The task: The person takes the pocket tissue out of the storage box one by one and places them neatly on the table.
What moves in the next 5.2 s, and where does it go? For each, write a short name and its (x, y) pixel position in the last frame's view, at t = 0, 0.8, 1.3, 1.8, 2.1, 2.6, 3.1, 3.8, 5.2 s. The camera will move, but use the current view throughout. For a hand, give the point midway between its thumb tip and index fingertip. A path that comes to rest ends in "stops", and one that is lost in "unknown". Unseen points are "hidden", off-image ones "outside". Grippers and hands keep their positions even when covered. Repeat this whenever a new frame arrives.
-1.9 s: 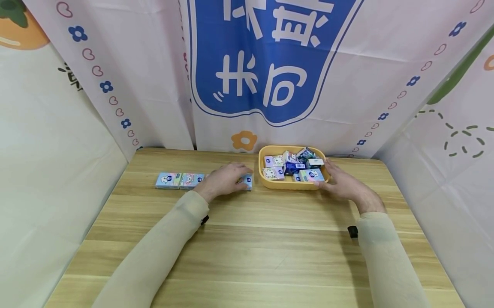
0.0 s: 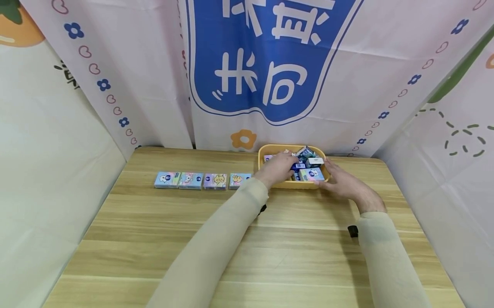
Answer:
dark blue tissue pack: (296, 166) (295, 161) (285, 158) (268, 159) (254, 162) (233, 165) (213, 170) (183, 179) (160, 196)
left hand: (289, 167) (287, 159) (277, 158) (260, 158) (247, 160) (225, 164) (204, 169) (175, 177) (156, 196)

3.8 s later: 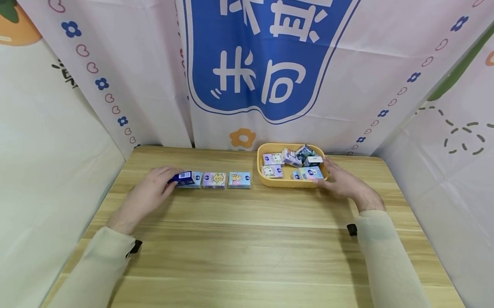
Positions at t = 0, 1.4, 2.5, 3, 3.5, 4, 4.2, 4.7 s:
dark blue tissue pack: (182, 178) (159, 195) (160, 202) (161, 198) (162, 194) stops
left hand: (174, 176) (155, 195) (158, 202) (158, 199) (160, 196) (182, 190) (194, 187) (217, 177)

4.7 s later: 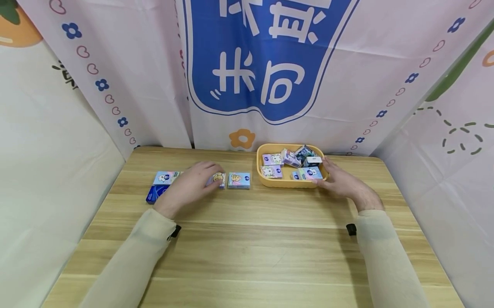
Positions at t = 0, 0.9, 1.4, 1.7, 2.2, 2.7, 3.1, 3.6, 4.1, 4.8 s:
purple cartoon tissue pack: (272, 172) (272, 172) (272, 172) (273, 172) (274, 172) (279, 169) (276, 163) (262, 161) (243, 168) (215, 177)
left hand: (217, 178) (261, 170) (270, 169) (269, 171) (270, 171) (277, 168) (273, 162) (260, 161) (240, 167) (213, 176)

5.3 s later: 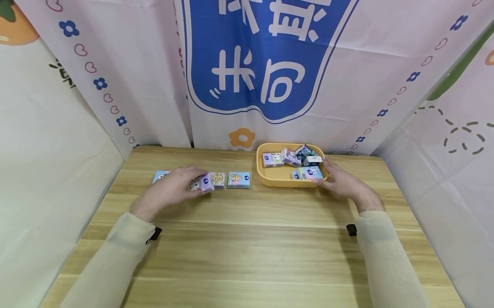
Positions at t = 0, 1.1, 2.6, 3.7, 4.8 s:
purple cartoon tissue pack: (202, 184) (186, 195) hidden (183, 194) (183, 194)
left hand: (200, 182) (185, 195) (231, 176) (273, 163) (270, 168)

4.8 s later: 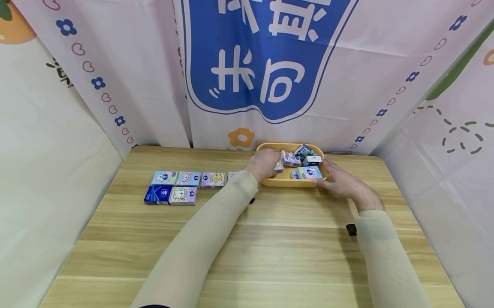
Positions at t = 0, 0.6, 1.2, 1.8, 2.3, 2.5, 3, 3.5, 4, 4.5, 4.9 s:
purple cartoon tissue pack: (275, 165) (278, 169) (275, 167) (262, 166) (249, 173) (241, 177) (228, 185) (220, 192) (213, 196) stops
left hand: (270, 168) (275, 171) (272, 170) (259, 168) (246, 174) (239, 178) (225, 187) (219, 195) (213, 199) (210, 198) (219, 195)

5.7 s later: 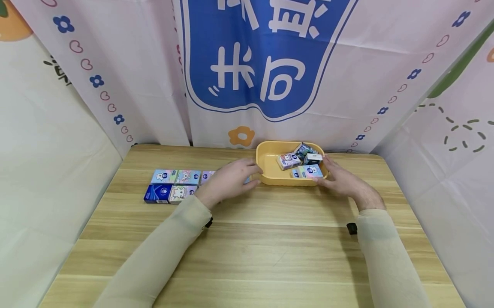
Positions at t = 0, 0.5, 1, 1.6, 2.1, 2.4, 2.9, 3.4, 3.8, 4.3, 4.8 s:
purple cartoon tissue pack: (289, 161) (289, 161) (289, 161) (290, 160) (289, 162) (287, 163) (285, 163) (277, 162) (271, 163) (260, 169) (249, 178)
left hand: (255, 178) (271, 172) (280, 165) (284, 163) (283, 166) (282, 168) (279, 166) (271, 165) (264, 167) (252, 173) (243, 182)

